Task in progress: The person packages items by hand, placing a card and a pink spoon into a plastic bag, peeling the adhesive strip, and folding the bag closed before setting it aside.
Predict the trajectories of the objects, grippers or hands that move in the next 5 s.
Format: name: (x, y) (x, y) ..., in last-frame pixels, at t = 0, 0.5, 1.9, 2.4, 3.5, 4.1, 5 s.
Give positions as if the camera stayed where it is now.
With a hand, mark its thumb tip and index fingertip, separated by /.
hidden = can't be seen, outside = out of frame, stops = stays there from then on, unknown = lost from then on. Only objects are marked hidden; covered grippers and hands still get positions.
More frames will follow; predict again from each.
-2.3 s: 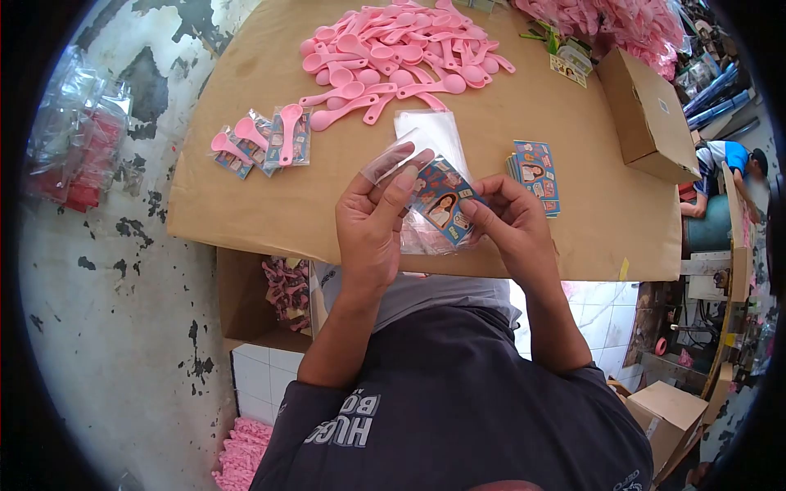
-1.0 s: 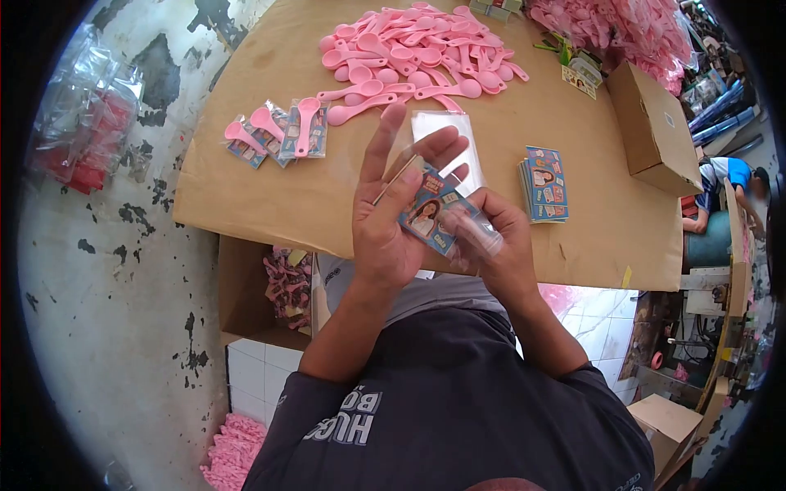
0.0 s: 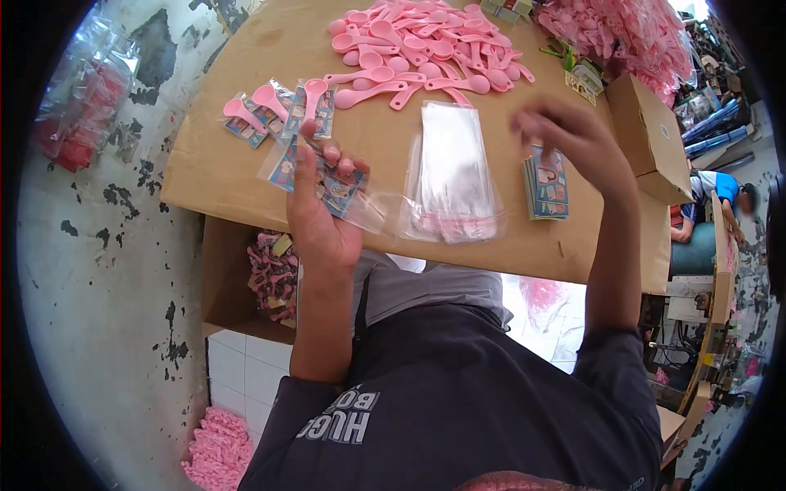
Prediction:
blue printed card: (319, 179) (334, 195) (409, 180) (484, 211) (450, 199) (450, 217) (450, 213)
clear plastic bag: (332, 187) (344, 202) (440, 192) (494, 222) (472, 225) (454, 195) (454, 196)
pink plastic spoon: (459, 83) hidden (483, 195) (478, 198) (457, 187) (452, 186) (450, 185)
left hand: (296, 146)/(312, 120) (317, 169)/(331, 131) (394, 153)/(409, 110) (494, 189)/(508, 154) (426, 144)/(467, 139) (461, 180)/(444, 132) (457, 180)/(448, 148)
right hand: (534, 135)/(528, 129) (433, 85)/(429, 68) (537, 225)/(533, 207) (524, 237)/(531, 218) (482, 198)/(471, 176) (496, 160)/(511, 128) (591, 152)/(596, 154)

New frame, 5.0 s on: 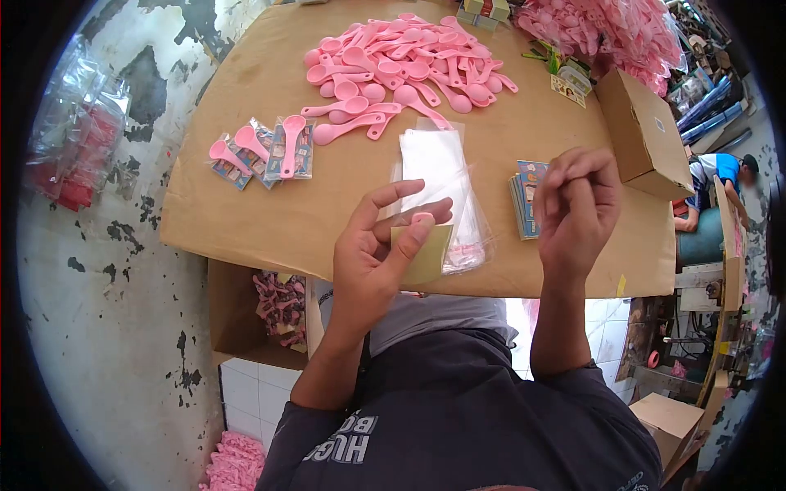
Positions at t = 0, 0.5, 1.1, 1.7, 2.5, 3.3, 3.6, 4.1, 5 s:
blue printed card: (422, 253) (425, 245) (434, 253) (439, 259) (323, 184) (258, 159) stops
clear plastic bag: (425, 236) (424, 238) (434, 249) (439, 255) (325, 181) (258, 159) stops
pink plastic spoon: (422, 223) (423, 211) (435, 216) (435, 216) (329, 175) (256, 155) stops
blue printed card: (532, 194) (532, 194) (532, 194) (532, 194) (532, 194) (543, 188) (552, 181) (509, 199) (471, 228)
clear plastic bag: hidden hidden hidden hidden (422, 200) (422, 200) (422, 200) (386, 182) (354, 206)
left hand: (428, 218)/(420, 182) (416, 213)/(408, 177) (399, 221)/(404, 211) (409, 220)/(398, 201) (321, 200)/(318, 171) (274, 178)/(275, 167) (409, 194)/(388, 196) (386, 184)/(381, 189) (373, 220)/(373, 188)
right hand: (574, 169)/(579, 171) (452, 211)/(446, 200) (472, 222)/(458, 221) (464, 226)/(461, 206) (465, 220)/(471, 190) (544, 187)/(560, 190) (565, 173)/(567, 186) (537, 193)/(525, 191) (486, 240)/(496, 199)

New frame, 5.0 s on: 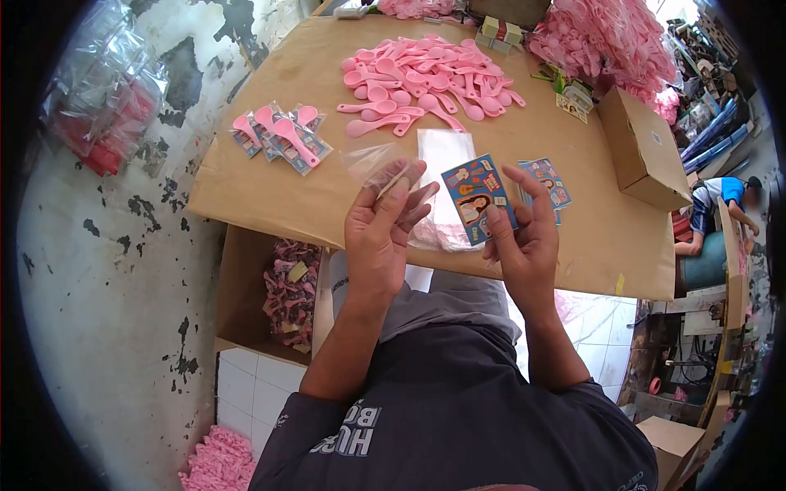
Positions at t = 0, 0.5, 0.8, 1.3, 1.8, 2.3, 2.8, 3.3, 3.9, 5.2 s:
blue printed card: (479, 199) (461, 215) (461, 203) (444, 190) (427, 174) (412, 195) (351, 184) (296, 200) (293, 187) (381, 191)
clear plastic bag: (383, 174) (390, 188) (400, 186) (428, 181) (416, 169) (425, 207) (369, 197) (315, 206) (312, 190) (401, 211)
pink plastic spoon: (441, 113) (441, 113) (441, 113) (441, 113) (441, 113) (441, 113) (441, 113) (439, 110) (429, 210) (384, 185)
left hand: (399, 184)/(400, 162) (396, 184)/(392, 162) (409, 183)/(409, 162) (429, 184)/(430, 166) (437, 189)/(432, 160) (399, 165)/(390, 122) (354, 160)/(362, 138) (280, 178)/(291, 157) (266, 169)/(280, 143) (364, 155)/(400, 140)
right hand: (491, 205)/(500, 175) (477, 222)/(480, 190) (471, 213)/(476, 185) (473, 204)/(477, 189) (459, 188)/(456, 181) (435, 207)/(445, 208) (424, 223)/(426, 201) (450, 115)/(458, 108) (454, 218)/(446, 208) (450, 194)/(432, 168)

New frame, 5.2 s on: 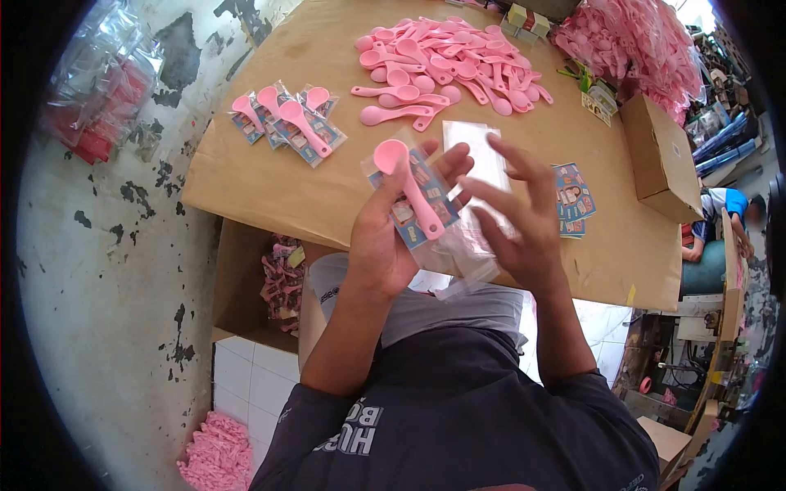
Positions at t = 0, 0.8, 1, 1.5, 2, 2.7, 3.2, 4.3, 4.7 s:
blue printed card: (413, 199) (463, 232) (470, 250) (478, 258) (470, 252) (469, 248) (472, 254) (475, 229) (475, 241)
clear plastic bag: (430, 218) (465, 211) (475, 226) (485, 239) (477, 230) (478, 228) (479, 235) (475, 223) (475, 237)
pink plastic spoon: (409, 187) (463, 199) hidden hidden hidden hidden hidden (473, 196) (469, 201)
left hand: (393, 154)/(432, 137) (470, 195)/(463, 158) (479, 214)/(471, 163) (490, 232)/(490, 178) (481, 222)/(477, 169) (480, 222)/(475, 175) (486, 227)/(487, 172) (463, 197)/(465, 181) (448, 208)/(456, 193)
right hand: (486, 204)/(472, 176) (503, 195)/(522, 156) (499, 186)/(505, 158) (533, 176)/(538, 165) (502, 185)/(508, 165) (582, 166)/(596, 153) (509, 187)/(512, 171) (501, 203)/(495, 192) (509, 199)/(497, 201)

